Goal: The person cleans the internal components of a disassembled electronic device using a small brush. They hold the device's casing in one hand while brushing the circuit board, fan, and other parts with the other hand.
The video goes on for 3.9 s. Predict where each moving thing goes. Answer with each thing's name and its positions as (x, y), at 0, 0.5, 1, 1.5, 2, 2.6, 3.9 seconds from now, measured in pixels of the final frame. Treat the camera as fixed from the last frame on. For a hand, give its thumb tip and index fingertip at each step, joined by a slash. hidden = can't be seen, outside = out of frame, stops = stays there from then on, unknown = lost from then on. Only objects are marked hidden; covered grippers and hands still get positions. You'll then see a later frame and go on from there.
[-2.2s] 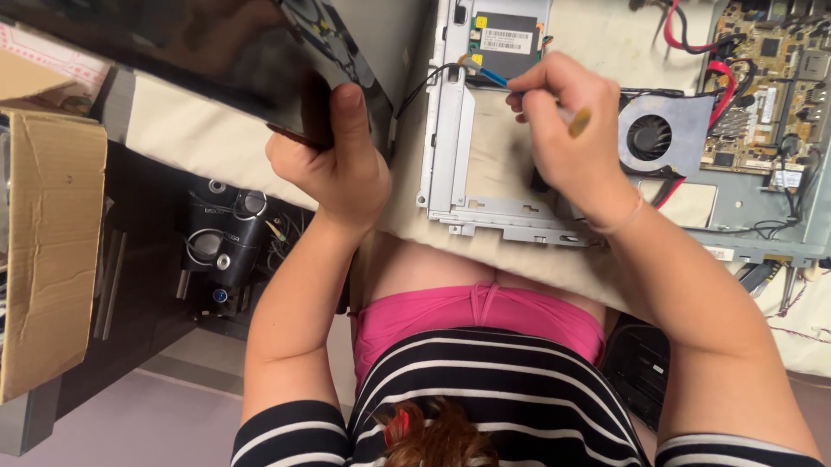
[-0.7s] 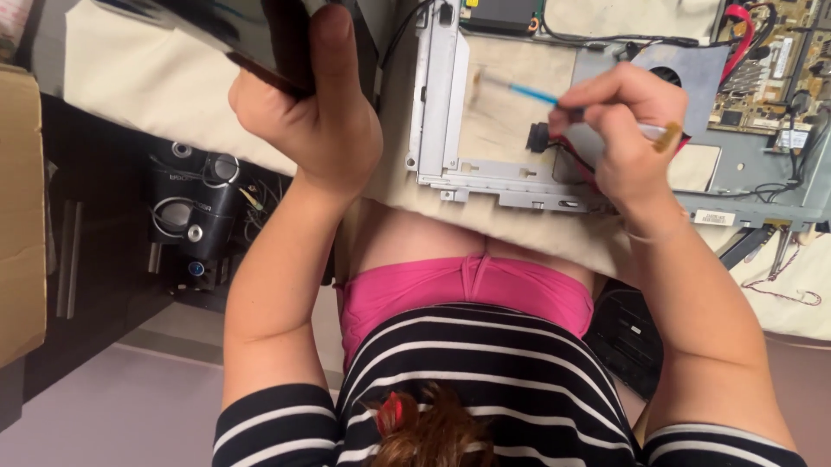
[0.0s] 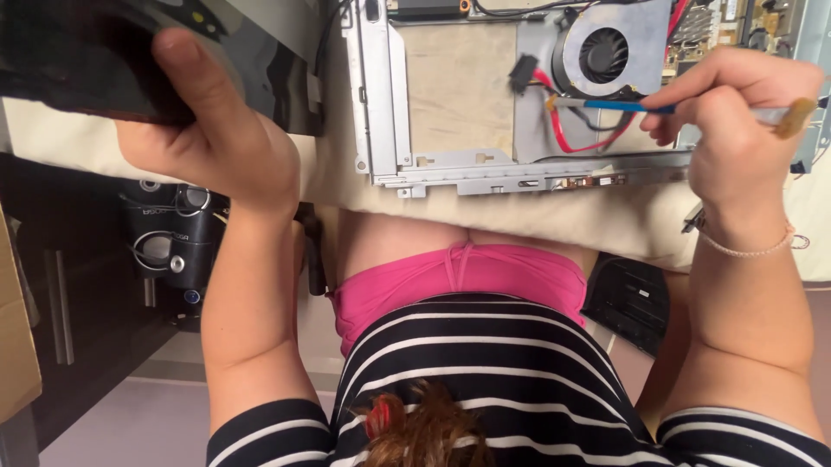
small blue-handled brush: (669, 110) (730, 97) (680, 102) (730, 48) (730, 49) (751, 51) (763, 105)
glossy black device casing panel: (149, 54) (168, 39) (175, 29) (173, 5) outside outside outside
left hand: (172, 39)/(216, 107) (168, 42)/(209, 118) (144, 38)/(194, 116) (148, 37)/(198, 119) (145, 37)/(192, 121) (156, 39)/(188, 56) (152, 40)/(165, 21)
right hand: (684, 114)/(642, 100) (715, 100)/(679, 85) (692, 107)/(660, 93) (737, 59)/(707, 50) (742, 65)/(721, 53) (760, 57)/(735, 40) (782, 104)/(786, 99)

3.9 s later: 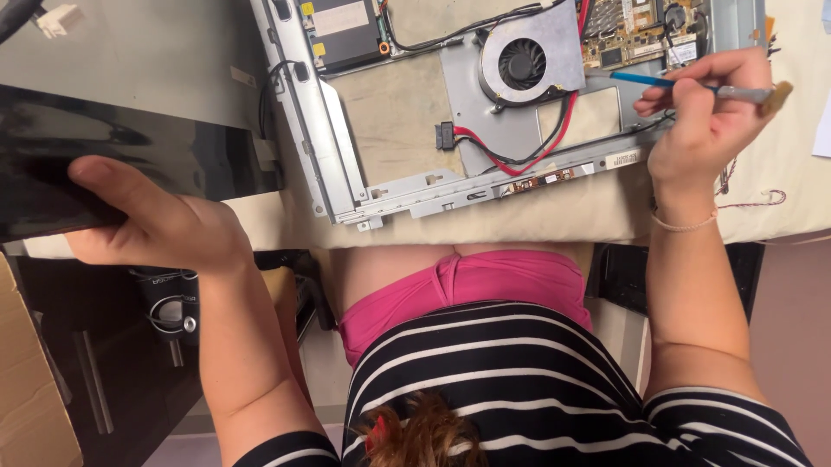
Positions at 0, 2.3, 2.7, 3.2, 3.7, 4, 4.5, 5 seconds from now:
small blue-handled brush: (678, 86) (747, 103) (731, 115) (771, 87) (705, 106) (676, 108) (671, 109) (651, 93)
glossy black device casing panel: (130, 110) (203, 97) hidden hidden hidden (132, 79) (49, 146) (59, 134)
left hand: (79, 169)/(96, 145) (89, 180)/(113, 230) unknown
right hand: (695, 82)/(697, 76) (759, 101)/(728, 99) (739, 114)/(723, 113) (780, 81)/(751, 83) (721, 98)/(692, 95) (683, 103)/(659, 102) (663, 107)/(639, 113) (648, 79)/(628, 98)

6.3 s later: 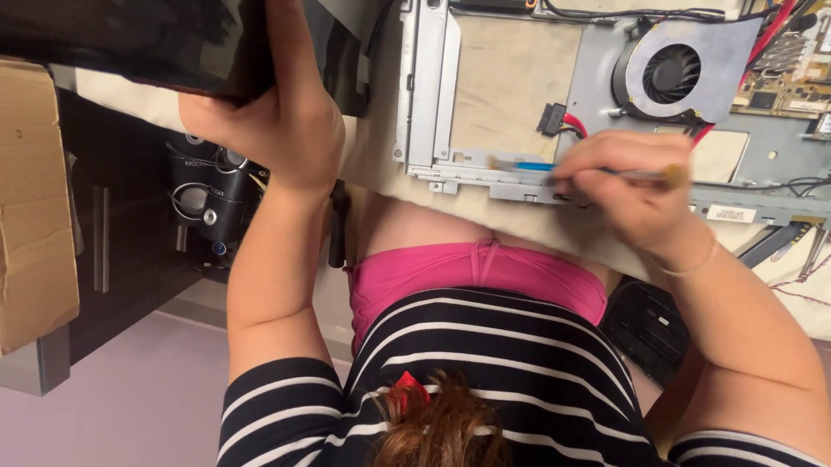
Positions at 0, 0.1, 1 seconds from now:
small blue-handled brush: (584, 170) (520, 173) (508, 46)
glossy black device casing panel: (175, 42) (183, 44) (140, 29)
right hand: (578, 161)/(557, 177) (531, 172)/(512, 179) (509, 73)/(488, 77)

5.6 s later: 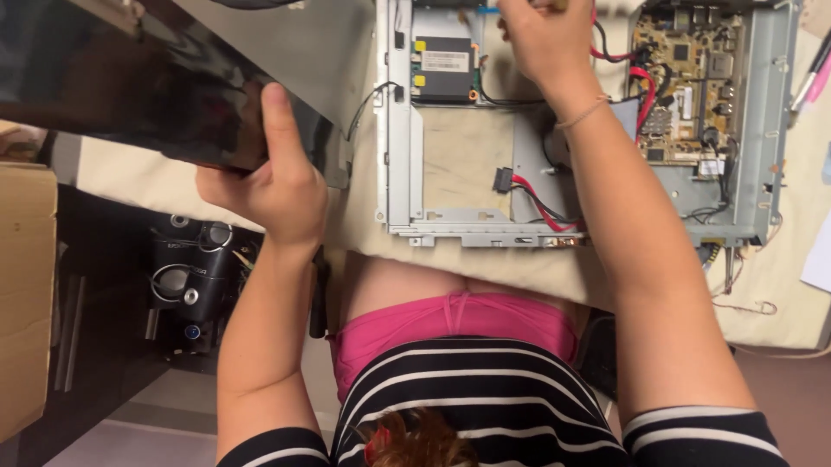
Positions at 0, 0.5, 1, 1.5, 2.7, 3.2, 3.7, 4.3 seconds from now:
small blue-handled brush: (509, 10) (502, 5) outside outside (495, 35) outside outside (537, 40)
glossy black device casing panel: (175, 75) (146, 87) (127, 67) (123, 72) (144, 65) (192, 74) (158, 77) (142, 71)
left hand: (270, 93)/(259, 102) (277, 101)/(279, 116) (300, 103)/(301, 130) (297, 104)/(300, 121) (303, 103)/(312, 137) (300, 102)/(301, 152) (303, 103)/(312, 148) (302, 104)/(311, 144)

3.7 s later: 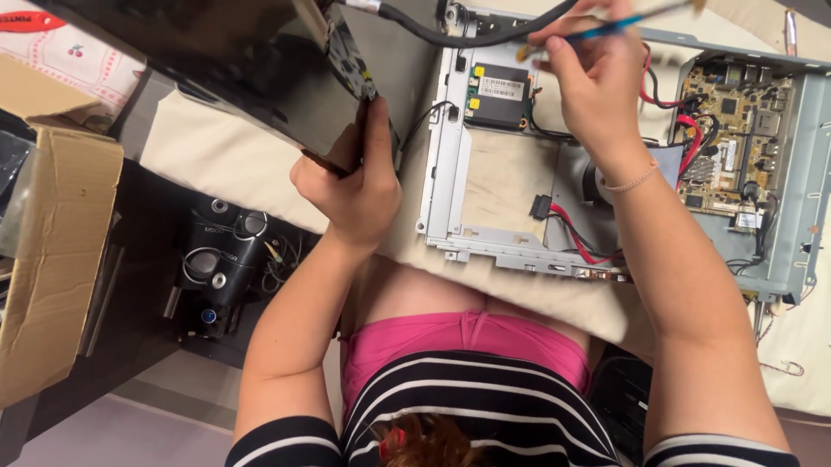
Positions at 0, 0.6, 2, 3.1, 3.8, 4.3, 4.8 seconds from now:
small blue-handled brush: (610, 27) (593, 74) (522, 49) (500, 152) (496, 243) (485, 164) (494, 118)
glossy black device casing panel: (253, 67) (241, 60) (243, 61) (289, 88) (328, 117) (317, 109) (308, 99)
left hand: (376, 106)/(375, 149) (375, 107)/(375, 145) (377, 109)/(378, 151) (378, 109)/(374, 129) (376, 107)/(368, 152) (373, 109)/(365, 137) (375, 108)/(362, 120)
right hand: (557, 35)/(590, 4) (589, 57)/(550, 60) (509, 41)/(491, 57) (495, 158)/(479, 158) (491, 233)/(465, 240) (491, 167)/(468, 163) (493, 115)/(469, 117)

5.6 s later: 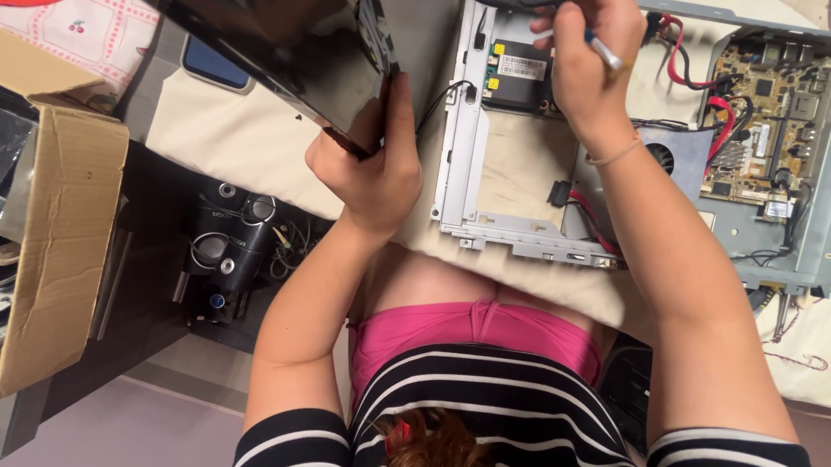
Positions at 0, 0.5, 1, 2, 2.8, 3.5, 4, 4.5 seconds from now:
small blue-handled brush: (578, 29) (555, 34) (570, 32) (786, 76) (815, 95) (812, 101) (761, 177) (707, 182)
glossy black device casing panel: (305, 62) (301, 54) (330, 52) (329, 21) (382, 35) (367, 35) (390, 59) (394, 81)
left hand: (398, 83)/(390, 129) (397, 82)/(382, 120) (396, 84)/(388, 100) (390, 73)/(372, 85) (388, 70)/(366, 77) (384, 75)/(363, 82) (393, 70)/(376, 78) (390, 72)/(372, 74)
right hand: (562, 12)/(544, 12) (550, 20)/(531, 18) (564, 25)/(548, 23) (786, 52)/(768, 49) (824, 65)/(805, 93) (815, 77)/(785, 95) (779, 160)/(749, 159) (709, 170)/(682, 169)

